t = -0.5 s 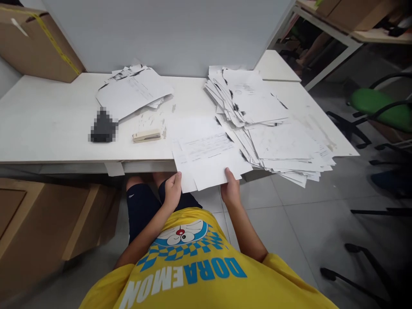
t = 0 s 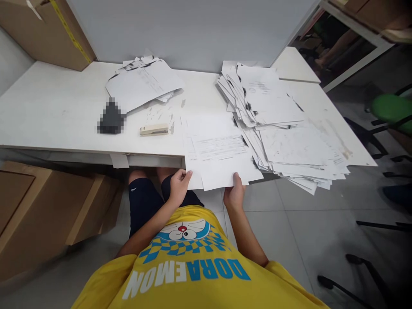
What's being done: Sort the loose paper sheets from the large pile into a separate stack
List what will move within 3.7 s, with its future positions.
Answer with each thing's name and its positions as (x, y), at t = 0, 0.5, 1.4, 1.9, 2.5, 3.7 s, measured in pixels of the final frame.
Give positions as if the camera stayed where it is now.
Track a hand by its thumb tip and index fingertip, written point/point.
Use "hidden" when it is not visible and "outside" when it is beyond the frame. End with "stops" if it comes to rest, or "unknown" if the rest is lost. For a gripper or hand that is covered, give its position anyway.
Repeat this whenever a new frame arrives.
printed form sheets with black edge marks: (219, 151) (217, 155) (202, 157) (227, 107) (208, 125) (208, 143)
left hand: (193, 171)/(188, 179) (198, 174)/(198, 171) (168, 167)/(172, 158) (175, 139)/(168, 124) (173, 121)/(163, 106) (162, 134)/(168, 119)
right hand: (236, 173)/(236, 168) (213, 186)/(209, 178) (218, 176)/(217, 172) (249, 139)/(256, 133) (252, 128)/(251, 127) (245, 148)/(244, 141)

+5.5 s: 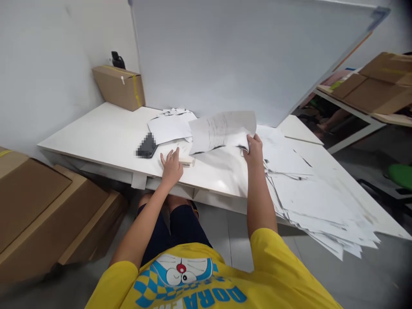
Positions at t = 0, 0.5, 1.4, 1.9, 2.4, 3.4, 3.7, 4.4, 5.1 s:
printed form sheets with black edge marks: (222, 132) (198, 120) (183, 117) (185, 115) (184, 118) stops
small smudged paper sheets: (315, 197) (315, 197) (315, 197) (315, 197) (315, 197) (317, 196) (317, 194) (317, 192) (226, 175)
left hand: (179, 163)/(181, 148) (177, 162)/(179, 152) (176, 131)/(176, 128) (177, 130)/(178, 130) (180, 148)/(186, 143) (185, 154)/(183, 155) (184, 154)/(183, 155) (183, 153)/(182, 154) (193, 181)/(197, 180)
right hand: (244, 135)/(241, 133) (221, 123)/(225, 125) (200, 131)/(201, 127) (202, 129)/(204, 124) (274, 174)/(282, 172) (293, 203)/(307, 205) (293, 201)/(303, 206) (314, 201)/(306, 198) (225, 202)/(229, 187)

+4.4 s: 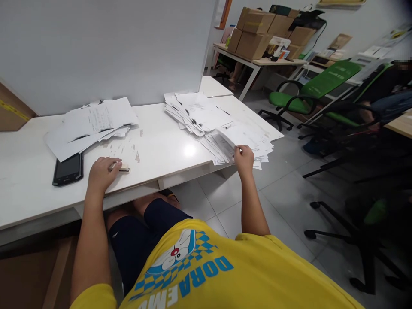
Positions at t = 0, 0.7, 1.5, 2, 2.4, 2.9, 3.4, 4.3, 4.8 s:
cream stapler: (118, 167) (114, 170) (114, 170) (114, 170) (118, 178) (121, 175) (124, 177) (125, 192) (120, 188)
small smudged paper sheets: (237, 139) (169, 163) (167, 146) (170, 148) (167, 173) (164, 178) (161, 177) (162, 187) (161, 152)
left hand: (120, 162)/(121, 163) (139, 188)/(147, 182) (154, 158)/(152, 153) (155, 163)/(150, 154) (123, 184)/(119, 172) (128, 184)/(125, 169) (136, 195)/(129, 174) (127, 192)/(130, 184) (130, 187)/(120, 171)
right hand: (237, 147)/(233, 147) (178, 188)/(175, 173) (191, 144)/(191, 133) (189, 151)/(187, 146) (186, 174)/(183, 166) (183, 179)/(184, 166) (182, 176)/(183, 165) (183, 179)/(182, 168) (183, 148)/(181, 137)

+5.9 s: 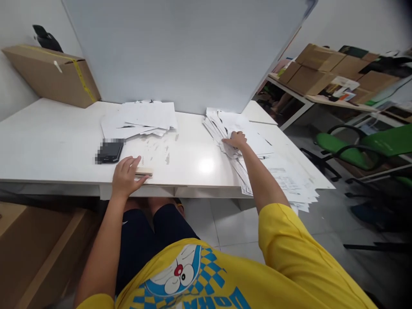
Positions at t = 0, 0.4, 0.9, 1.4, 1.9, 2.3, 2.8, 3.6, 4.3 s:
stamped document sheets with black edges: (245, 133) (245, 132) (249, 136) (190, 175) (197, 184) (202, 185) (205, 186) (200, 196) (190, 193)
left hand: (149, 176)/(141, 158) (137, 170)/(127, 156) (153, 201)/(152, 186) (188, 197)/(188, 199) (182, 198)/(183, 198) (183, 202)/(188, 202) (188, 195)/(186, 195) (176, 198)/(174, 197) (140, 194)/(143, 179)
right hand: (223, 141)/(231, 135) (226, 137)/(229, 134) (240, 161)/(233, 156) (211, 212)/(208, 200) (223, 202)/(222, 199) (225, 208)/(224, 203) (227, 209)/(228, 200) (225, 217)/(226, 206) (219, 190)/(219, 179)

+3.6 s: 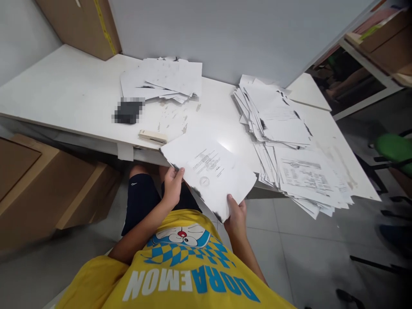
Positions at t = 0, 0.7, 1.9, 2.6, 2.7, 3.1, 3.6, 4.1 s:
cream stapler: (153, 136) (152, 137) (146, 146) (147, 137) (148, 138) (147, 137) (148, 131) (148, 129)
stamped document sheets with black edges: (209, 168) (199, 163) (193, 170) (223, 98) (203, 85) (164, 77) (166, 74) (166, 74)
left hand: (184, 167)/(181, 166) (149, 156)/(153, 142) (148, 145)/(154, 141) (157, 144)/(156, 125) (157, 144)/(157, 127) (154, 141)/(157, 127) (153, 138)/(151, 120) (154, 136)/(152, 120)
right hand: (230, 194)/(233, 186) (230, 168)/(233, 158) (229, 173)/(228, 162) (242, 130)/(254, 115) (225, 119)/(233, 104) (193, 84)/(199, 79) (245, 107)/(249, 103) (274, 129)/(280, 133)

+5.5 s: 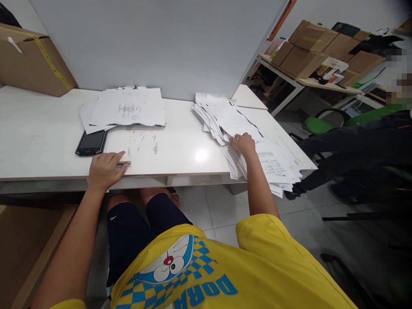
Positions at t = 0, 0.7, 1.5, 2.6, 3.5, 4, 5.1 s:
cream stapler: (121, 160) (121, 161) (118, 158) (111, 164) stops
printed text sheets with black edge marks: (235, 123) (235, 121) (220, 133) (177, 190) (199, 167) (189, 143) (170, 182)
left hand: (127, 164)/(125, 154) (124, 162)/(124, 153) (123, 163)/(122, 156) (157, 191)/(160, 189) (161, 176)/(159, 172) (151, 149)/(150, 142) (130, 185)/(127, 174)
right hand: (232, 138)/(235, 140) (230, 138)/(231, 142) (211, 149)/(206, 144) (207, 167)/(206, 162) (214, 172)/(215, 167) (218, 147)/(218, 140) (205, 183)/(204, 174)

